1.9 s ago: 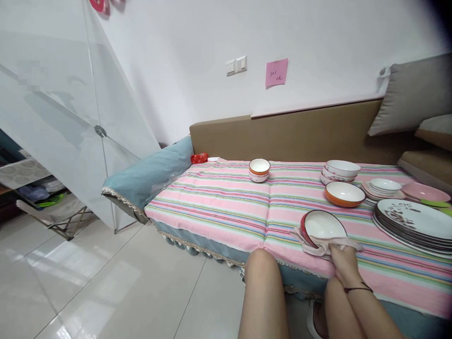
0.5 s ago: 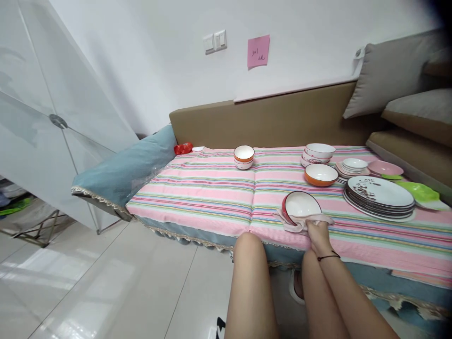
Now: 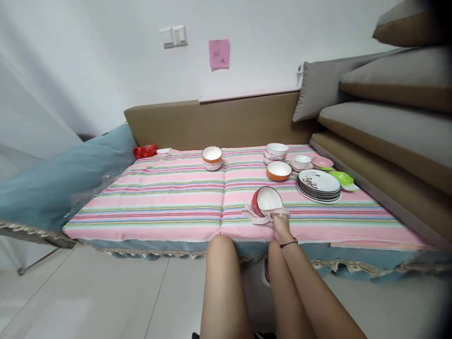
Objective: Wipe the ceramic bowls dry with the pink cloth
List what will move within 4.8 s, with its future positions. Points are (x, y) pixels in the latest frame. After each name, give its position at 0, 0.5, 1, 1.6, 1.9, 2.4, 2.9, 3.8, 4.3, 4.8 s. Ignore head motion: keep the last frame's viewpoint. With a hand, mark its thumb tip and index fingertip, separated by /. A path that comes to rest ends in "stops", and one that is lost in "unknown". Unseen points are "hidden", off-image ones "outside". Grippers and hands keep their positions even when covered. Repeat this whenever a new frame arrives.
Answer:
red floral ceramic bowl: (267, 202) (275, 188) (251, 172) (234, 176) (236, 183) (241, 180) (239, 185) (240, 184) (243, 185) (247, 188)
pink cloth: (266, 218) (280, 207) (256, 193) (238, 194) (242, 196) (245, 190) (244, 198) (243, 195) (246, 200) (247, 202)
right hand: (269, 210)/(273, 210) (276, 190)/(271, 193) (259, 169)/(258, 174) (235, 200)/(228, 191) (236, 198)/(231, 192) (237, 197)/(230, 182) (243, 201)/(236, 190) (247, 201)/(238, 188) (246, 199)/(239, 191) (248, 203)/(238, 192)

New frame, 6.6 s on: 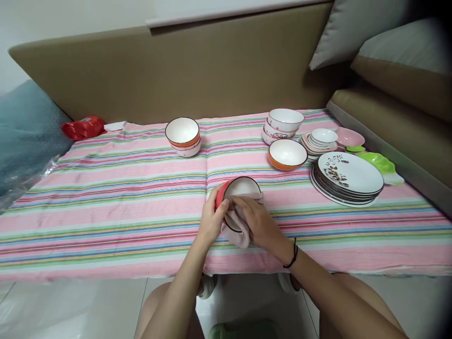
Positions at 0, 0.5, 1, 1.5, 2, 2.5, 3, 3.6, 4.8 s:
red floral ceramic bowl: (239, 200) (242, 200) (236, 199) (233, 198) (233, 199) (237, 200) (240, 201) (234, 198) (229, 192)
left hand: (227, 197)/(228, 184) (230, 196)/(232, 186) (221, 196)/(224, 203) (220, 204)/(230, 194) (217, 207)/(225, 212) (222, 193)/(225, 197) (222, 190)/(225, 185) (219, 188)/(220, 180) (218, 186)/(223, 180)
right hand: (237, 217)/(231, 199) (243, 222)/(227, 203) (245, 223)/(240, 218) (241, 222)/(227, 212) (235, 222)/(226, 215) (238, 222)/(226, 212) (238, 224)/(227, 214) (236, 222)/(225, 211) (245, 217)/(245, 217)

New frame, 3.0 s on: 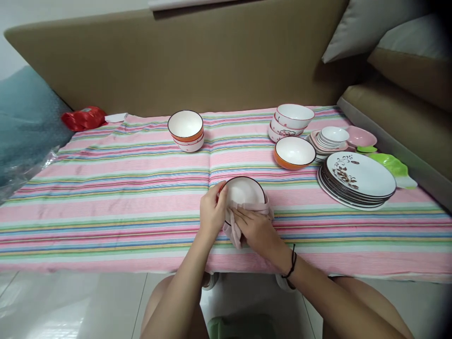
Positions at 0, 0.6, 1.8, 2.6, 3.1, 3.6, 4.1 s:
red floral ceramic bowl: (244, 200) (237, 196) (232, 190) (241, 182) (236, 194) (232, 192) (227, 192)
pink cloth: (246, 218) (245, 214) (247, 223) (248, 216) (248, 218) (241, 219) (237, 213)
left hand: (226, 187)/(229, 182) (223, 186)/(224, 177) (222, 183)/(226, 177) (208, 174)/(230, 171) (219, 183)/(225, 172) (212, 181)/(221, 175) (205, 183)/(215, 178)
right hand: (241, 223)/(229, 212) (238, 220)/(227, 209) (249, 216)/(249, 216) (252, 213)/(234, 205) (231, 230)/(218, 201) (237, 221)/(225, 207) (240, 219)/(228, 203)

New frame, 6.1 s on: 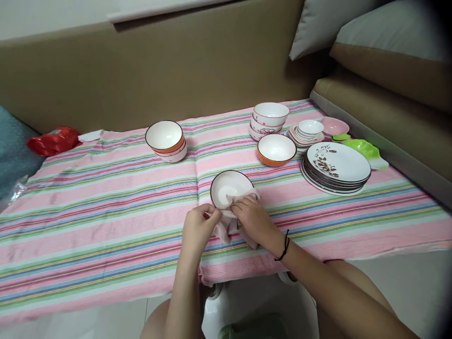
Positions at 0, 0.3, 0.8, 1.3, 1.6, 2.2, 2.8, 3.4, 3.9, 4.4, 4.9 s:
red floral ceramic bowl: (232, 193) (231, 194) (231, 195) (227, 197) (220, 203) (221, 202) (215, 198) (218, 195) (224, 197) (212, 209) (218, 211)
left hand: (217, 213)/(218, 220) (213, 206)/(214, 216) (215, 201)/(213, 215) (196, 189)/(215, 195) (195, 188)/(210, 195) (198, 199)/(206, 209) (194, 196)/(209, 193) (226, 215)/(201, 185) (216, 209)/(205, 181) (186, 197)/(207, 193) (191, 196)/(209, 192)
right hand: (235, 213)/(233, 215) (231, 215)/(222, 207) (234, 214)/(223, 208) (232, 217)/(222, 214) (225, 223)/(215, 216) (228, 232)/(215, 230) (228, 220)/(214, 221) (234, 224)/(231, 227) (240, 222)/(239, 224) (223, 233)/(212, 232) (226, 229)/(210, 226)

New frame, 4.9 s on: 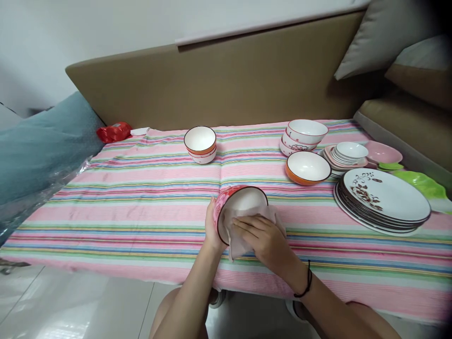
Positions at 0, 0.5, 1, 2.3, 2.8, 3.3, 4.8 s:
red floral ceramic bowl: (241, 215) (236, 206) (248, 199) (241, 208) (244, 207) (253, 203) (239, 216)
pink cloth: (249, 230) (247, 229) (259, 233) (256, 237) (254, 237) (257, 236) (251, 232)
right hand: (246, 233)/(230, 227) (249, 234)/(236, 232) (269, 224)/(256, 223) (269, 231)/(255, 234) (263, 230)/(254, 234) (267, 231)/(246, 222) (246, 241)/(235, 242)

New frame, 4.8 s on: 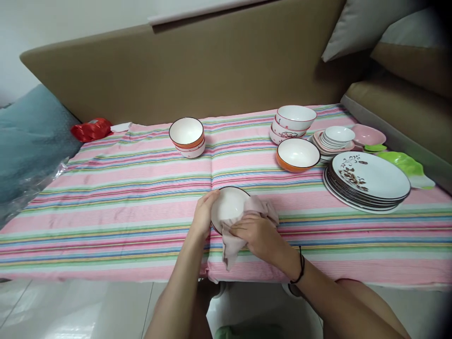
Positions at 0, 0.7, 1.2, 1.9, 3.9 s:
red floral ceramic bowl: (231, 210) (243, 202) (237, 192) (243, 196) (238, 196)
pink cloth: (244, 224) (253, 220) (249, 230) (251, 217) hidden
left hand: (221, 191)/(224, 193) (222, 190)/(229, 181) (233, 194)/(234, 186) (212, 182)/(238, 186) (221, 183)/(223, 177)
right hand: (240, 233)/(229, 236) (243, 231)/(227, 220) (254, 225)/(247, 222) (250, 221)/(233, 215) unknown

